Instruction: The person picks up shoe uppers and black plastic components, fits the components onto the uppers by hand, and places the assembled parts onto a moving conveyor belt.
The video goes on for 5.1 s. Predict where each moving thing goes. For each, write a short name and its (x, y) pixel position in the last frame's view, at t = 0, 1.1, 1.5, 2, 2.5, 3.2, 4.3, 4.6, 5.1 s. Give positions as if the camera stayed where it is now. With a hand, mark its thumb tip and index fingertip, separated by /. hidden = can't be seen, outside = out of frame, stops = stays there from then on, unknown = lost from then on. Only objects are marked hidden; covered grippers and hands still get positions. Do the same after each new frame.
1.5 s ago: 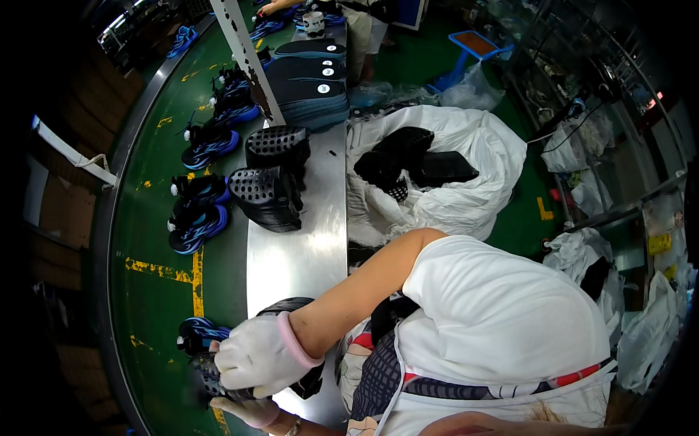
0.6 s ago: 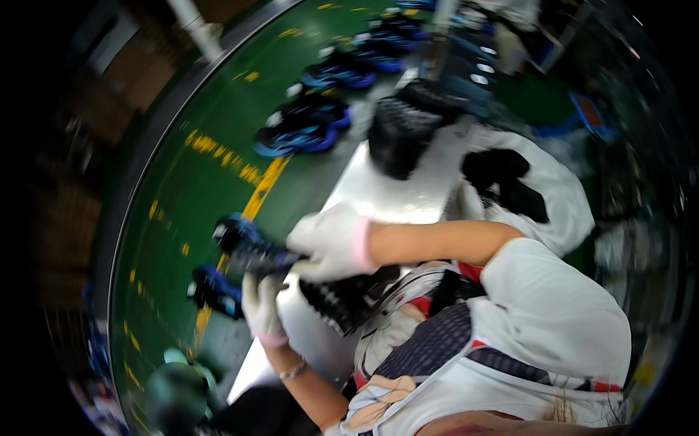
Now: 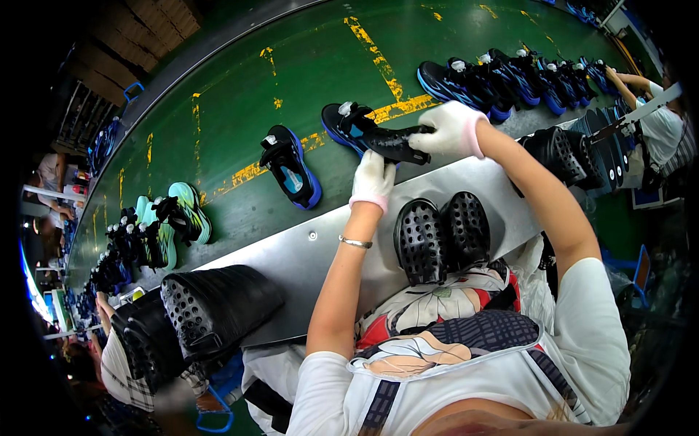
black perforated plastic insert: (419, 238) (419, 238) (419, 238) (419, 238) (419, 238) (419, 238) (443, 236) (444, 237) (445, 227)
black and blue sneaker: (347, 128) (339, 131) (340, 130) (338, 135) (332, 138) (332, 145) (309, 150) stops
black and blue sneaker: (450, 87) (450, 87) (450, 87) (454, 94) (418, 107) (378, 132) stops
black and blue sneaker: (483, 89) (483, 89) (483, 89) (484, 90) (451, 100) (406, 114) stops
left hand: (391, 164)/(387, 149) (387, 170)/(378, 165) (387, 165)/(377, 161) (365, 163)/(351, 161) (365, 161)/(349, 164) (354, 165)/(334, 147) (414, 186)/(406, 180) (421, 195)/(416, 193) (414, 179)/(443, 173)
right hand: (414, 142)/(433, 137) (346, 138)/(352, 138) (348, 138)/(351, 136) (484, 89)/(492, 90) (447, 107)/(449, 102) (485, 250)/(484, 240) (484, 235)/(482, 217) (493, 228)/(489, 211) (503, 221)/(485, 198)

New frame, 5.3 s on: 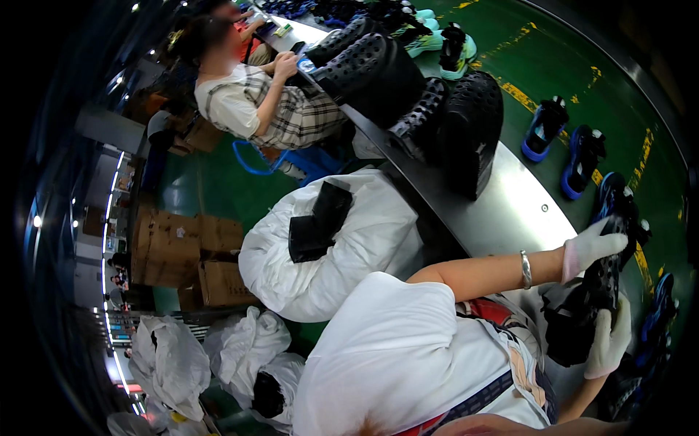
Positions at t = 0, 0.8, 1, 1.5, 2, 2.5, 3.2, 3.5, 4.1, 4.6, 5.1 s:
black perforated plastic insert: (604, 278) (613, 242) (609, 230) (605, 206) hidden hidden hidden hidden hidden hidden hidden
black perforated plastic insert: (615, 321) (615, 321) (615, 321) (615, 321) (615, 321) (615, 321) (615, 321) (617, 355) (644, 349) (623, 293) (623, 289)
black and blue sneaker: (609, 199) (609, 199) (605, 189) stops
left hand: (622, 242)/(629, 235) (597, 240)/(604, 225) (597, 245)/(603, 232) (597, 243)/(598, 231) (594, 241)/(588, 230) (595, 234)/(588, 221) (593, 240)/(605, 226) (593, 253)/(605, 241) (605, 282)/(610, 271) (611, 284)/(620, 268) (611, 279)/(617, 264)
right hand: (602, 319)/(616, 293) (618, 268)/(622, 280) (622, 244)/(628, 253) (608, 215)/(610, 218) (606, 214)/(605, 212) (606, 214)/(606, 210) (581, 372)/(591, 367) (576, 366)/(591, 361) (592, 371)/(611, 366) (594, 330)/(610, 323) (604, 314)/(609, 321)

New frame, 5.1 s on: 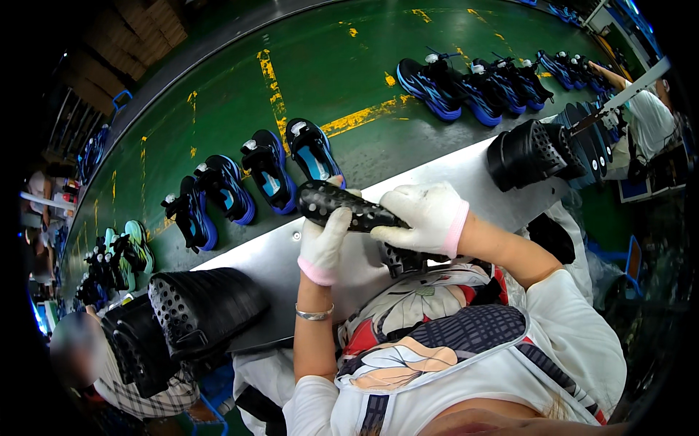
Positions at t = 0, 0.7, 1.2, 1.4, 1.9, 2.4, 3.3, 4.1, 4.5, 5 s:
black perforated plastic insert: (347, 209) (364, 153) hidden hidden hidden hidden hidden hidden hidden hidden
black perforated plastic insert: (402, 238) (402, 238) (402, 238) (402, 238) (402, 238) (402, 238) (402, 238) (402, 238) (402, 238) (417, 217)
black and blue sneaker: (313, 153) (323, 138) (319, 140) (316, 143) (313, 143) (320, 147) (303, 154) (300, 157) (298, 155) (294, 159)
black and blue sneaker: (428, 89) (428, 89) (428, 89) (428, 89) (428, 89) (428, 89) (412, 96) (381, 121) (377, 129) (377, 129)
black and blue sneaker: (472, 94) (472, 94) (472, 94) (472, 94) (472, 94) (472, 94) (448, 93) (422, 116) (420, 123) (420, 123)
left hand: (342, 208)/(340, 182) (367, 170)/(361, 154) (369, 176)/(358, 173) (366, 180)/(355, 178) (363, 180)/(348, 179) (355, 177)/(343, 169) (330, 177)/(316, 169) (327, 176)/(312, 170) (320, 174)/(306, 159) (362, 192)/(357, 178)
right hand: (379, 232)/(398, 213) (374, 149)/(396, 142) (334, 157)/(346, 151) (323, 155)/(335, 152) (332, 156)/(330, 151) (336, 154)/(342, 151) (426, 89)/(439, 92) (407, 117)/(413, 112) (454, 186)/(450, 183) (439, 267)/(444, 244)

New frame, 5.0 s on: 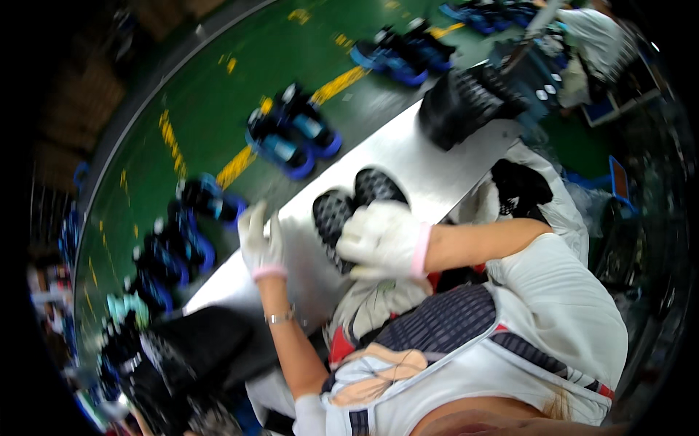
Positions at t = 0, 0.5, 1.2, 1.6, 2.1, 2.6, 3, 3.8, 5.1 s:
black perforated plastic insert: (333, 221) (281, 225) (285, 202) (308, 152) (290, 143) (284, 143) (276, 149) hidden hidden
black and blue sneaker: (278, 144) (278, 144) (278, 144) (278, 144) (266, 144) (262, 146) (261, 147) (255, 154) (259, 155)
left hand: (272, 216)/(263, 204) (237, 215)/(292, 177) (264, 182)/(272, 174) (297, 174)/(289, 161) (302, 164)/(298, 156) (301, 167)/(297, 160) (299, 170)/(293, 167) (300, 172)/(291, 173) (250, 145)/(231, 153)
right hand: (358, 273)/(353, 249) (339, 245)/(326, 213) (317, 215)/(338, 202) (319, 149)/(340, 135) (284, 132)/(291, 124) (285, 136)/(295, 122) (278, 147)/(289, 137) (271, 157)/(271, 153) (388, 140)/(382, 134)

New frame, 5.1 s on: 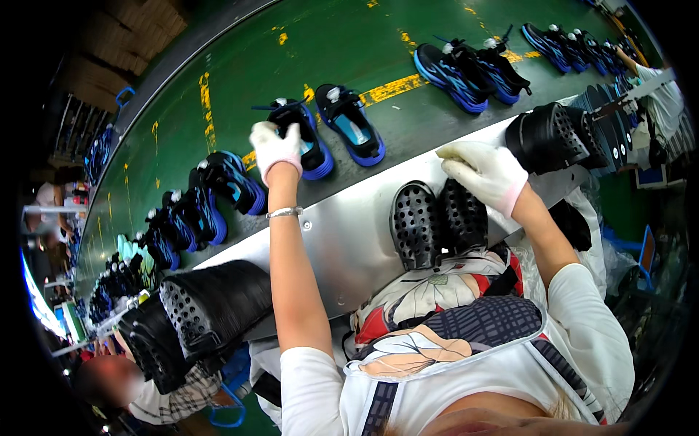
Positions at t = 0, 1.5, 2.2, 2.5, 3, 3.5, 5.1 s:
black perforated plastic insert: (463, 215) (459, 204) (463, 199) (462, 198) (489, 201) (440, 184) hidden
black and blue sneaker: (303, 137) (285, 147) stops
black and blue sneaker: (351, 123) (351, 123) (351, 123) (351, 123) (351, 123) (351, 123) (338, 116)
left hand: (294, 125)/(272, 129) (356, 157)/(344, 145) (370, 161)/(360, 144) (371, 161)/(363, 146) (367, 155)/(363, 137) (364, 151)/(375, 137) (383, 148)/(372, 143)
right hand: (449, 167)/(443, 156) (463, 250)/(467, 224) (459, 246)/(469, 221) (461, 243)/(468, 216) (498, 229)/(504, 210) (453, 181)/(464, 163) (362, 130)/(366, 123)

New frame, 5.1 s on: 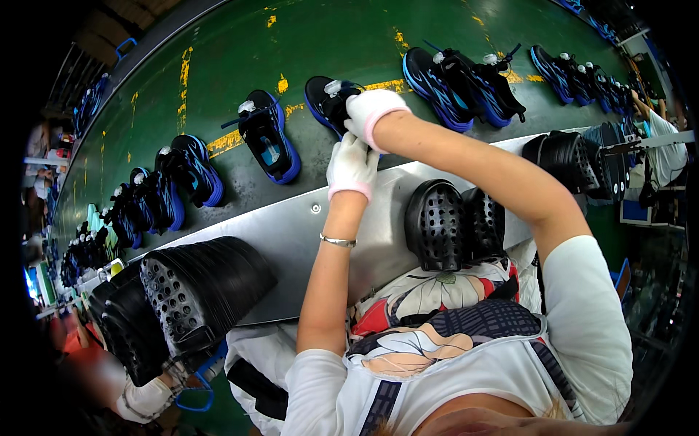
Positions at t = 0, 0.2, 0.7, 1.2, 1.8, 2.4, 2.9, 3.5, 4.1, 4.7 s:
black perforated plastic insert: (438, 225) (438, 225) (438, 225) (438, 225) (458, 200) (448, 161) (466, 130) (508, 142) (467, 122) (436, 122)
black and blue sneaker: (331, 106) (328, 107) (325, 105) (309, 113) (301, 117) stops
black and blue sneaker: (437, 89) (437, 89) (437, 89) (437, 89) (437, 89) (437, 89) (437, 89) (429, 78) (386, 88) (393, 98)
left hand: (377, 148)/(365, 140) (375, 154)/(361, 148) (373, 152)/(357, 149) (333, 142)/(316, 125) (385, 160)/(382, 152) (430, 116)/(445, 117) (450, 94)/(459, 95) (435, 114)/(425, 98) (396, 131)/(394, 120) (422, 140)/(417, 128)
right hand: (357, 124)/(361, 118) (345, 123)/(346, 119) (344, 124)/(343, 119) (470, 200)/(468, 194) (453, 261)/(456, 240) (481, 206)/(478, 175) (490, 176)/(492, 173) (511, 176)/(511, 180) (481, 154)/(487, 153) (447, 118)/(463, 111)

